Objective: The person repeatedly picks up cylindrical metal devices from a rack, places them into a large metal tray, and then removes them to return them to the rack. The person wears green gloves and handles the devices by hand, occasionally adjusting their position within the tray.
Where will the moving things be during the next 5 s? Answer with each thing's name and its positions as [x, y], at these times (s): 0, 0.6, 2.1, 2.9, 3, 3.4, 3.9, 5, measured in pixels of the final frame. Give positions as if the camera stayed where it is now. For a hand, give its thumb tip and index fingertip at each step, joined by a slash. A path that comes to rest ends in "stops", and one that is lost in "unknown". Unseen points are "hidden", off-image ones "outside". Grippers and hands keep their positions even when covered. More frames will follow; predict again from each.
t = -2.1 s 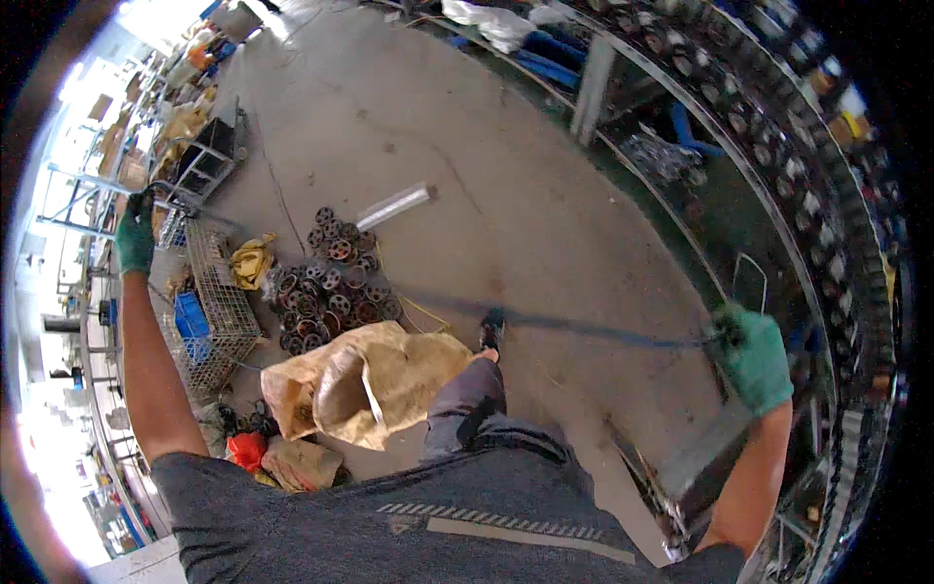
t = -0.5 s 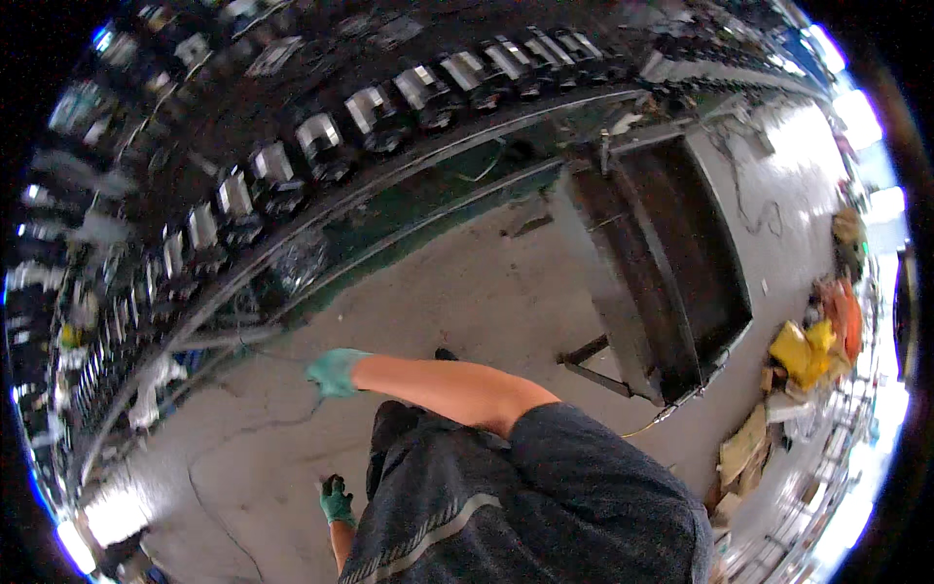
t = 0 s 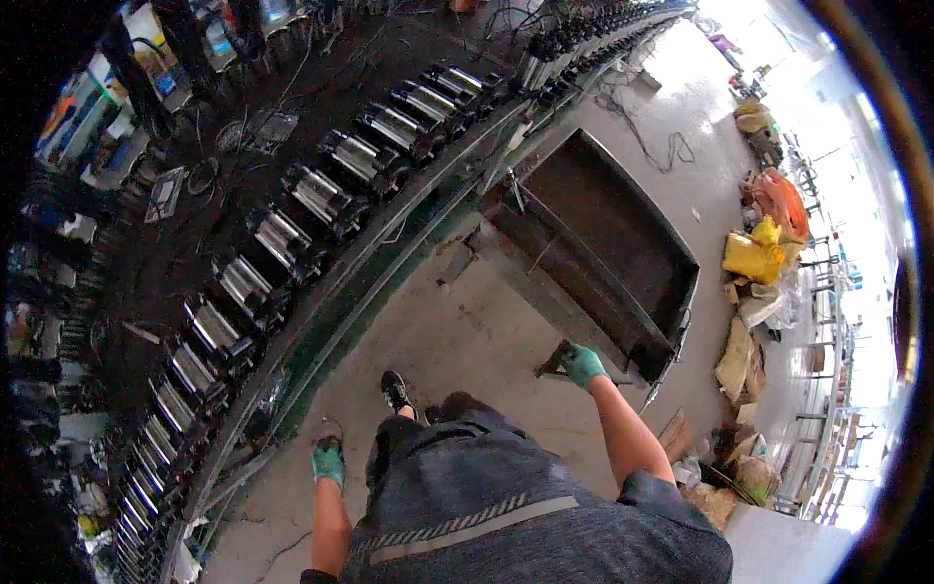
large dark metal tray cart: [591, 255] [588, 257] [579, 257] [594, 250] [594, 258] [592, 262] [605, 237] [630, 183]
left hand: [335, 443]/[337, 440] [405, 283]/[403, 280] [461, 210]/[454, 213] [562, 218]/[555, 214] [562, 226]/[549, 224] [556, 218]/[540, 216] [575, 197]/[559, 196] [622, 150]/[609, 155]
right hand: [559, 358]/[560, 353] [613, 302]/[613, 298] [608, 276]/[608, 282] [628, 281]/[628, 282] [641, 298]/[640, 300] [644, 296]/[640, 304] [657, 271]/[654, 281] [688, 219]/[687, 223]

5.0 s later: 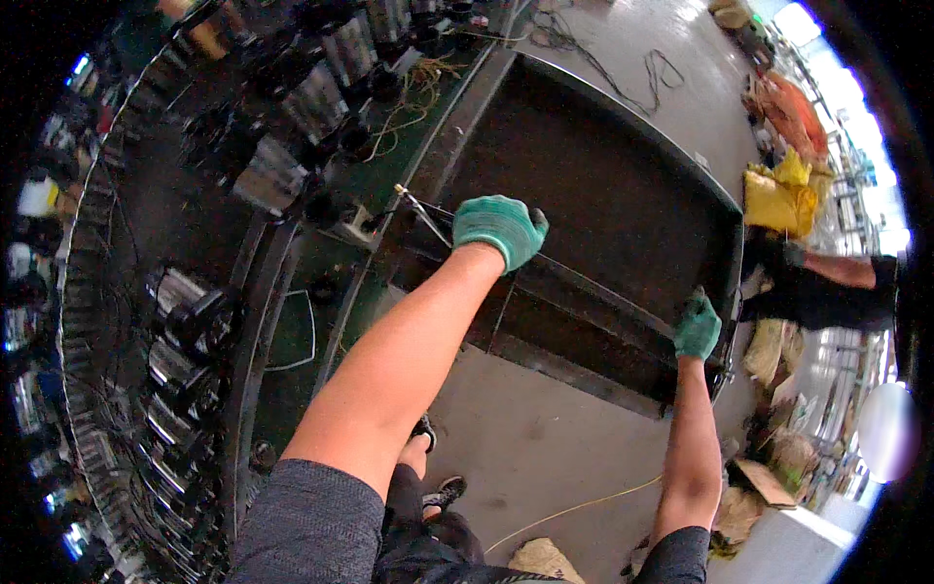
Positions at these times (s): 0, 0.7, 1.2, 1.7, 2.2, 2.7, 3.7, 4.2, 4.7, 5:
large dark metal tray cart: [584, 226] [597, 196] [606, 193] [599, 186] [602, 180] [596, 193] [608, 186] stops
steel and black cylindrical pump: [255, 168] [255, 168] [255, 168] [255, 168] [255, 168] [255, 168] [549, 228] [577, 239] [574, 251] [540, 235]
air tool with yellow hose: [718, 383] [718, 383] [718, 383] [718, 383] [718, 383] [718, 383] [718, 383] [718, 383] [718, 383] [723, 345]
left hand: [540, 214]/[517, 224] [548, 161]/[524, 172] [549, 166]/[529, 174] [555, 163]/[537, 168] [562, 160]/[540, 163] [224, 134]/[219, 139] [450, 130]/[472, 154] [490, 198]/[479, 222] [542, 239]/[519, 203] [522, 232]/[497, 196]
right hand: [695, 292]/[694, 290] [696, 245]/[694, 247] [690, 243]/[686, 258] [689, 243]/[683, 260] [690, 242]/[685, 254] [690, 237]/[687, 243] [634, 276]/[625, 247] [650, 254]/[657, 242] [677, 364]/[687, 370] [701, 367]/[704, 379]

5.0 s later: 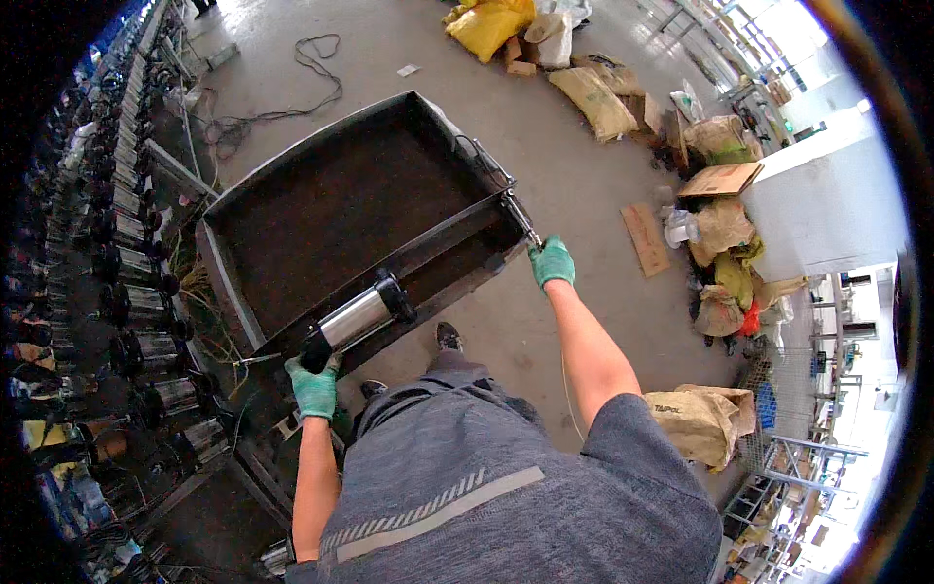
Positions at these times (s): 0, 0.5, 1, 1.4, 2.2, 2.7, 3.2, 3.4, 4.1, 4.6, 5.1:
steel and black cylindrical pump: [356, 317] [344, 327] [344, 326] [346, 326] [349, 326] [356, 323] [360, 319] [362, 316] [370, 300] [367, 309] [366, 309]
small metal shaft fitting: hidden [501, 231] [420, 288] [415, 289] [422, 287] [423, 287] [430, 283] [431, 283] [446, 264] [442, 273] [434, 274]
right hand: [531, 248]/[546, 247] [499, 247]/[506, 255] [432, 290]/[421, 281] [418, 285]/[415, 287] [417, 276]/[422, 282] [429, 275]/[426, 287] [430, 258]/[421, 272] [427, 264]/[423, 278] [434, 258]/[429, 263] [440, 267]/[439, 278] [452, 276]/[429, 266]

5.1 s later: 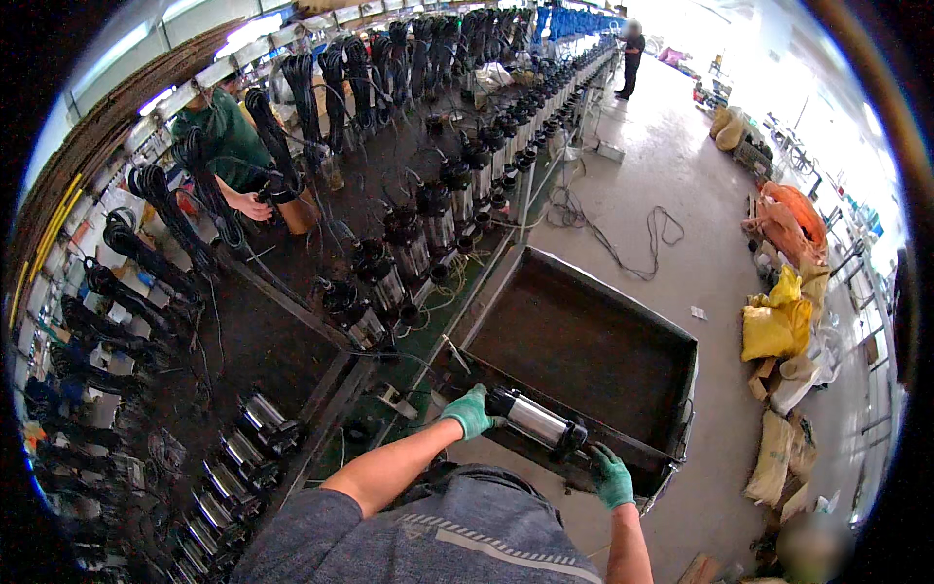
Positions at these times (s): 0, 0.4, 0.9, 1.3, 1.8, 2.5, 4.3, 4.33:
air tool with yellow hose: [661, 488] [661, 488] [661, 488] [661, 488] [655, 494] [611, 494] [658, 502] [658, 502]
left hand: [505, 423]/[482, 394] [506, 421]/[484, 391] [505, 423]/[487, 394] [498, 421]/[484, 393] [492, 414]/[479, 390] [481, 413]/[468, 389] [502, 425]/[480, 394] [503, 426]/[481, 396]
right hand: [595, 469]/[593, 448] [593, 450]/[587, 447] [591, 459]/[587, 453] [593, 448]/[584, 452] [638, 496]/[649, 503] [613, 460]/[609, 459] [670, 467]/[677, 466] [671, 465]/[680, 464]

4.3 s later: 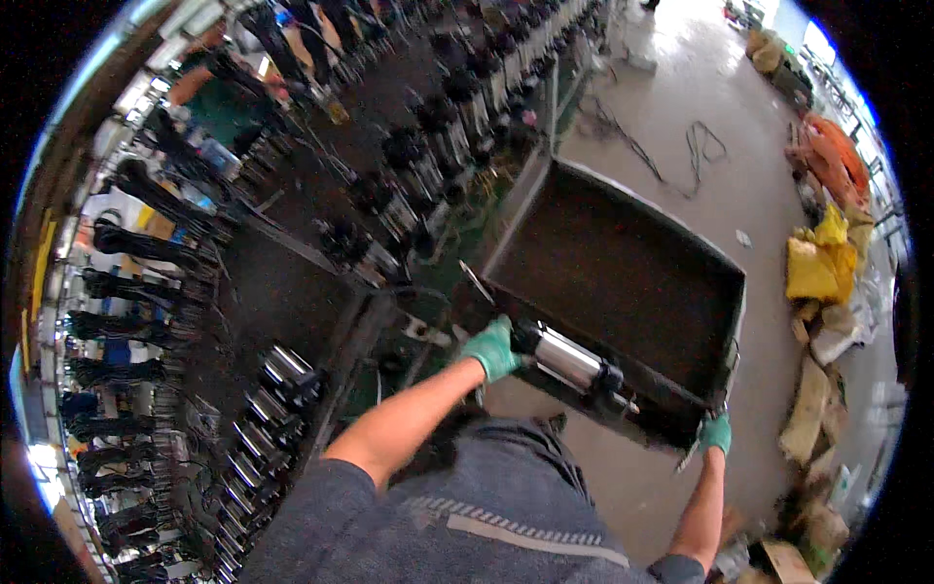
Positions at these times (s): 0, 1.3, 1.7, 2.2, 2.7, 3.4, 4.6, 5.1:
large dark metal tray cart: [610, 302] [619, 294] [624, 293] [620, 296] [618, 299] [623, 299] [615, 281] [618, 301]
air tool with yellow hose: [692, 451] hidden hidden hidden [689, 426] stops
slim metal rod tool: [477, 282] [490, 294] [496, 296] [484, 303] [474, 316] [509, 329] [501, 314] [497, 326]
left hand: [528, 363]/[505, 329] [494, 287]/[483, 277] [499, 288]/[495, 275] [492, 308]/[496, 295] [460, 311]/[468, 315] [502, 323]/[507, 332] [494, 328]/[505, 312] [488, 330]/[501, 319]
right hand: [708, 410]/[717, 409] [627, 351]/[635, 352] [631, 352]/[639, 358] [630, 353]/[637, 359] [626, 352]/[633, 360] [628, 354]/[637, 360] [628, 349]/[639, 351] [623, 355]/[629, 364]

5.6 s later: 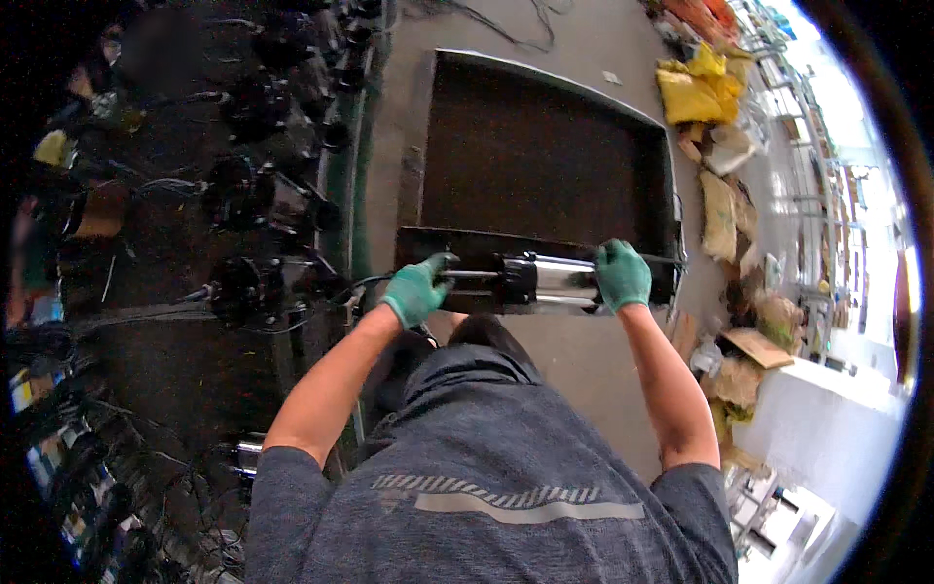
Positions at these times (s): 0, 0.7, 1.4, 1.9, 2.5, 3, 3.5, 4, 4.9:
large dark metal tray cart: [540, 178] [536, 177] [541, 185] [549, 176] [547, 177] [557, 176] [553, 184] [557, 195] [589, 207]
slim metal rod tool: [466, 274] [484, 271] [487, 272] [474, 275] [477, 276] [480, 274] [470, 271] [458, 274] [454, 268]
left hand: [458, 289]/[457, 260] [476, 282]/[469, 253] [475, 276]/[479, 265] [468, 286]/[448, 277] [466, 267]/[446, 275] [466, 277]/[456, 267] [437, 281]/[446, 270] [449, 279]/[446, 268] [431, 272]/[438, 237]

